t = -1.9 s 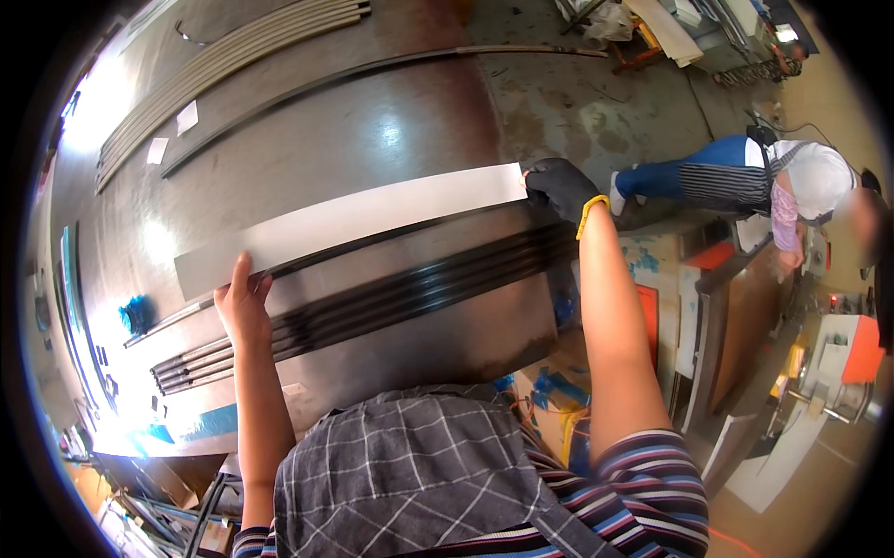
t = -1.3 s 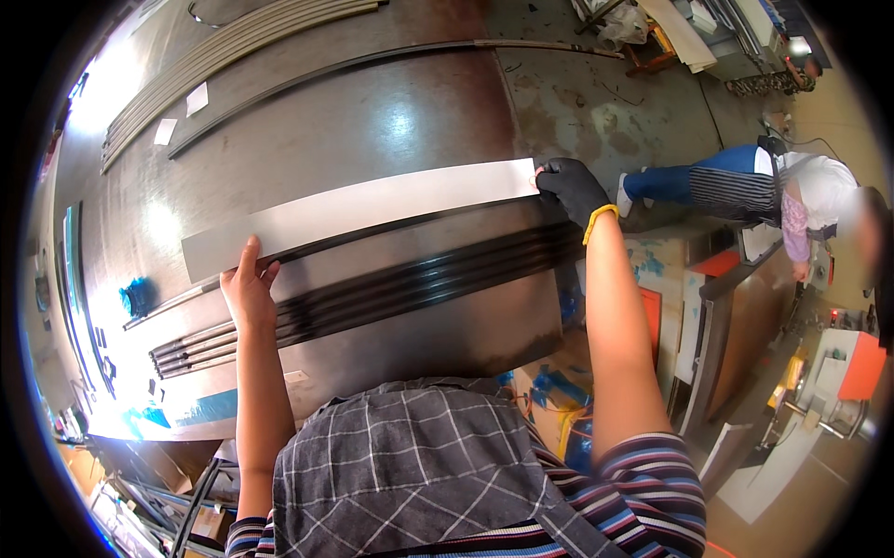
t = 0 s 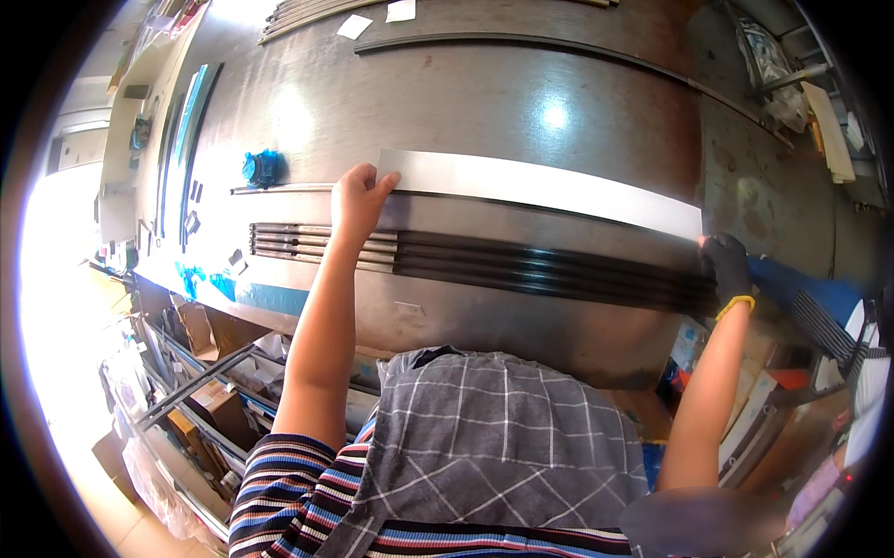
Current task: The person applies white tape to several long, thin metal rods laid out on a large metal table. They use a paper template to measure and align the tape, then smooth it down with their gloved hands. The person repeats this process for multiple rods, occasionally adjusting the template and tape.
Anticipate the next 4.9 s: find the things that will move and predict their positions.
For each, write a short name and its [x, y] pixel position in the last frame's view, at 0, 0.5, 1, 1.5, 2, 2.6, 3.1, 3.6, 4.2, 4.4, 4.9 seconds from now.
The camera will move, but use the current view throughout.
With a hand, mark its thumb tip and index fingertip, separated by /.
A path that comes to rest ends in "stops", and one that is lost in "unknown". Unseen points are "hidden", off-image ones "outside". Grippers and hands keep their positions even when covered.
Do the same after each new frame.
long white backing paper strip: [552, 186] [555, 189] [545, 185] [518, 185] [540, 189] [510, 181] [499, 182] [504, 182] [502, 181] [512, 185] [497, 182]
long thin metal rod: [468, 197] [468, 197] [464, 191] [424, 187] [463, 199] [432, 191] [442, 185] [441, 185] [435, 185] [431, 185] [422, 187]
left hand: [395, 177]/[372, 191] [396, 180]/[376, 184] [339, 195]/[335, 180] [352, 193]/[345, 183] [344, 193]/[339, 182] [356, 193]/[350, 183] [363, 192]/[354, 186] stops
right hand: [702, 236]/[703, 248] [703, 234]/[704, 247] [635, 221]/[663, 181] [381, 209]/[411, 153] [646, 203]/[683, 194] [406, 199]/[442, 145] [403, 191]/[421, 178] [416, 181]/[429, 179] [419, 169]/[437, 176] [427, 166]/[450, 159] [422, 132]/[435, 107]

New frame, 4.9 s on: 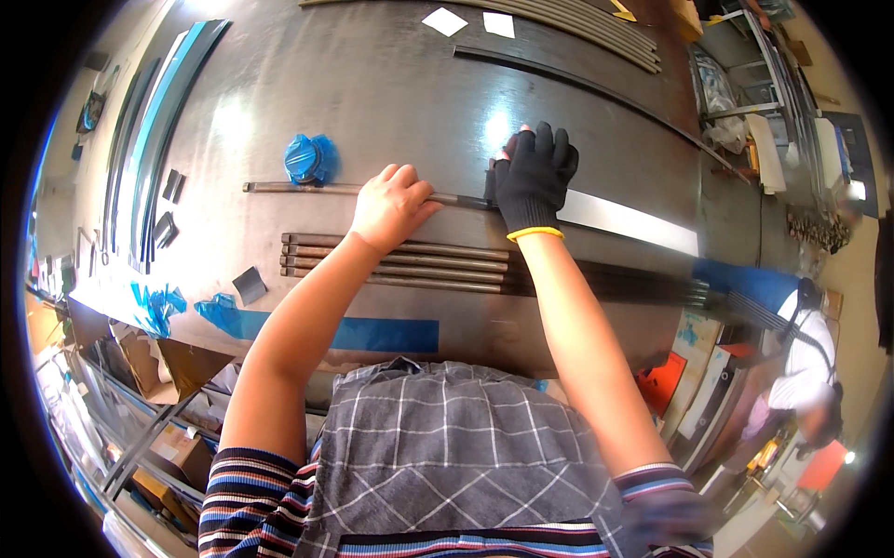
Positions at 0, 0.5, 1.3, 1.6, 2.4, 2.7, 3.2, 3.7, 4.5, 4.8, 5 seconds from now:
small dark square patch: [250, 285] [250, 285] [410, 309] [466, 319] [473, 318] [471, 315] [498, 319] hidden hidden hidden hidden
small white backing paper square: hidden hidden hidden hidden hidden hidden hidden [473, 282] [474, 185] stops
small blue film piece: hidden hidden hidden hidden hidden hidden [440, 330] [390, 328] stops
left hand: [434, 206]/[423, 199] [433, 201]/[433, 172] [396, 313]/[396, 288] [456, 333]/[464, 320] [453, 350]/[472, 326] [452, 349]/[468, 325] [397, 353]/[418, 336] [379, 305]/[371, 282] [470, 180]/[458, 185] stops
right hand: [504, 151]/[526, 132] [539, 148]/[569, 135] [511, 326]/[515, 317] [514, 332]/[516, 323] [475, 339]/[482, 340] [497, 338]/[498, 337] [504, 326]/[511, 323] [477, 299]/[464, 296] [556, 187]/[546, 197] [543, 184]/[536, 194] [543, 184]/[536, 197]

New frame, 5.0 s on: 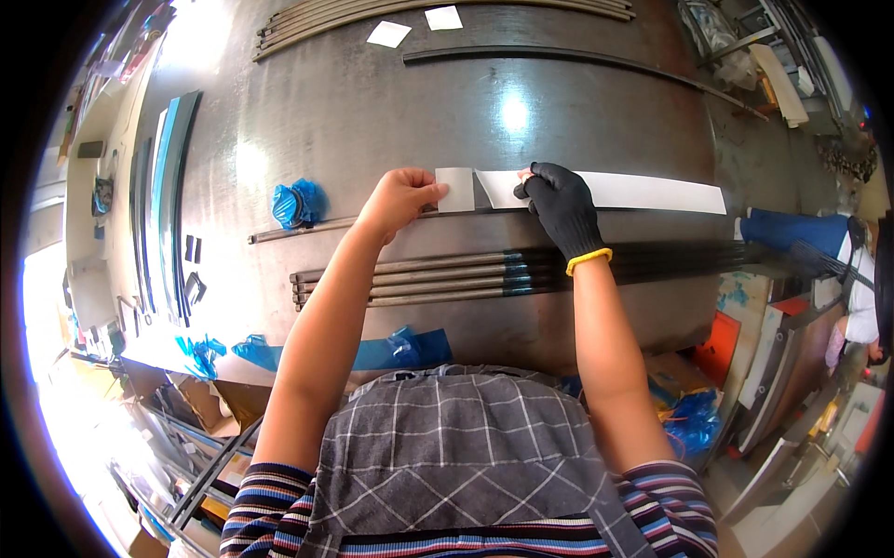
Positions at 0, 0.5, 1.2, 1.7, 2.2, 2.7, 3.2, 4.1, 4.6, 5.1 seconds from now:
long thin metal rod: [478, 211] [478, 211] [478, 211] [478, 211] [457, 215] [402, 215] [400, 218] [427, 216] stops
small white backing paper square: [454, 190] [456, 190] [455, 190] [455, 190] [454, 192] hidden hidden [425, 195] [460, 191] [459, 186]
left hand: [447, 186]/[441, 195] [450, 186]/[441, 195] [446, 188]/[439, 196] [446, 190]/[435, 195] [443, 206]/[421, 196] [398, 220]/[384, 207] [401, 228]/[385, 220] stops
right hand: [526, 172]/[524, 187] [523, 175]/[522, 181] [476, 202]/[500, 171] [472, 202]/[498, 171] [473, 204]/[501, 171] [398, 171]/[415, 128] [395, 185]/[416, 139] [407, 170]/[429, 125] [466, 213]/[474, 204] [455, 211]/[464, 207]

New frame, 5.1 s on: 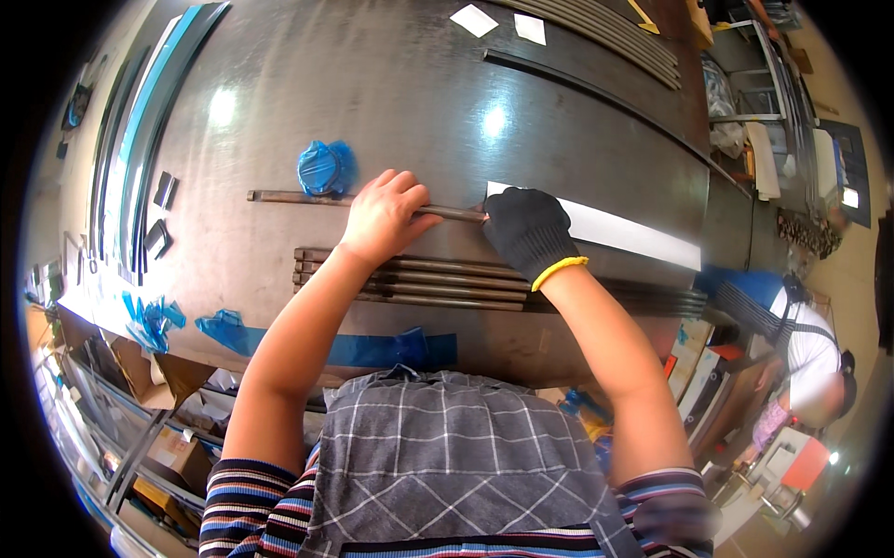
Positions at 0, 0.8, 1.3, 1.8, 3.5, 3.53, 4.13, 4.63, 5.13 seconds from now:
long white backing paper strip: [615, 232] [615, 232] [615, 232] [615, 232] [615, 232] [615, 232] [624, 234] [594, 218] [616, 182]
small white backing paper square: [497, 193] [498, 192] [501, 194] [500, 193] [541, 95] stops
left hand: [432, 219]/[419, 206] [434, 219]/[420, 207] [437, 219]/[420, 208] [436, 220]/[422, 207] [441, 211]/[441, 190] [456, 214]/[460, 194] [534, 194]/[537, 192] [601, 115]/[598, 112] [645, 58]/[640, 47]
right hand: [490, 217]/[496, 214] [496, 213]/[495, 210] [507, 201]/[513, 202] [505, 203]/[515, 199] [606, 191]/[621, 172] [592, 202]/[610, 177] [520, 249]/[557, 205] [589, 258]/[626, 225] [644, 262]/[673, 242]

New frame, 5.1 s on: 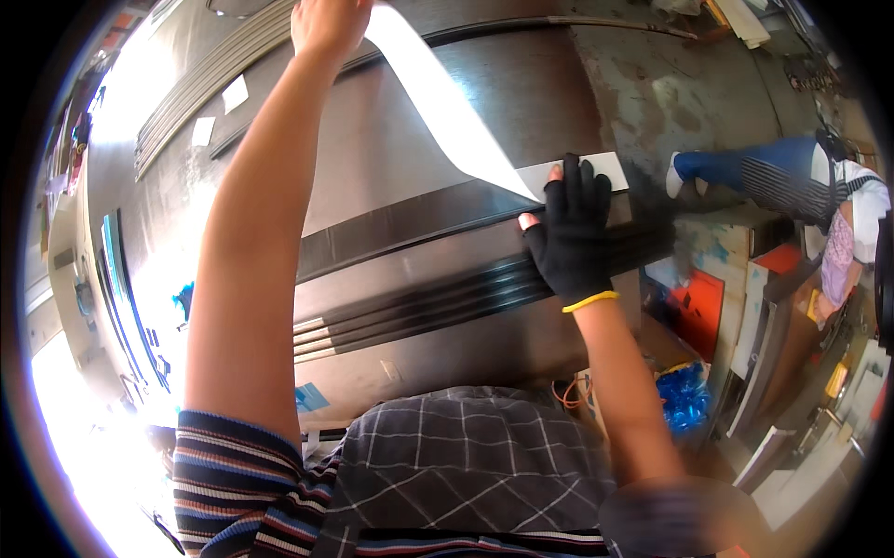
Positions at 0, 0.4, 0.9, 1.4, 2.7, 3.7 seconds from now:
long white backing paper strip: [461, 133] [404, 125] [512, 117] [482, 65] [457, 69] [456, 185]
left hand: outside [475, 201]/[487, 189] [542, 93]/[549, 86] [573, 161]/[576, 160] [592, 179]/[592, 174] [567, 194]/[561, 160]
right hand: [527, 218]/[558, 170] [518, 222]/[556, 170] [575, 204]/[615, 161] [583, 206]/[626, 161] [624, 179]/[630, 182] [632, 258]/[640, 252]

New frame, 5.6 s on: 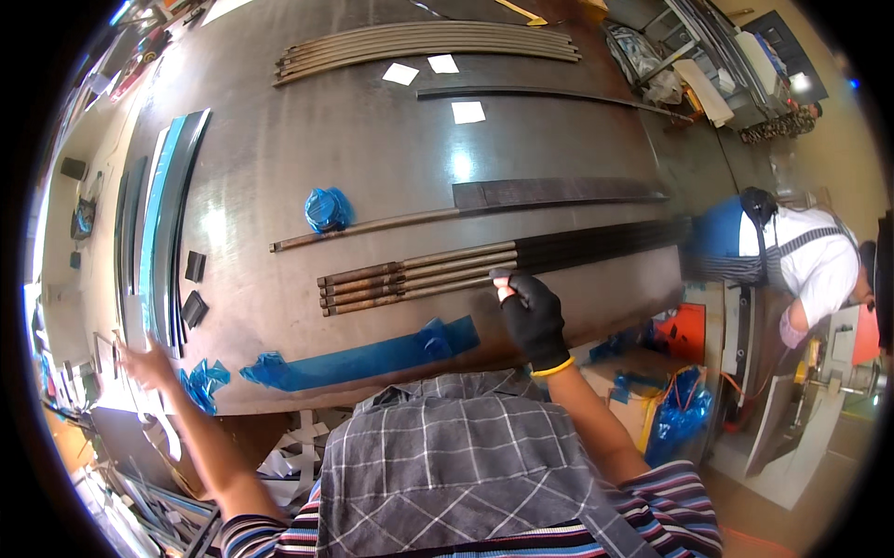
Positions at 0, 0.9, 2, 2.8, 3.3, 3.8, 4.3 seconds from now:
long dark tape strip: [570, 191] [570, 191] [547, 199] [526, 213] [526, 213] [552, 193] [571, 144]
long thin metal rod: [472, 211] [472, 211] [422, 244] [411, 253] [429, 245] [458, 225] [476, 156]
small dark square patch: [469, 195] [469, 195] [469, 195] [469, 195] [469, 195] [485, 186] [517, 123]
left hand: [132, 350]/[110, 355] [342, 246]/[333, 239] [374, 242]/[359, 235] [332, 258]/[324, 246] [364, 246]/[350, 239] [406, 228]/[389, 220] [442, 150]/[425, 140]
right hand: [491, 288]/[487, 275] [577, 238]/[565, 232] [459, 179]/[484, 140] [661, 166]/[664, 161] [590, 175]/[607, 153] [621, 189]/[620, 193] [625, 181]/[598, 185]

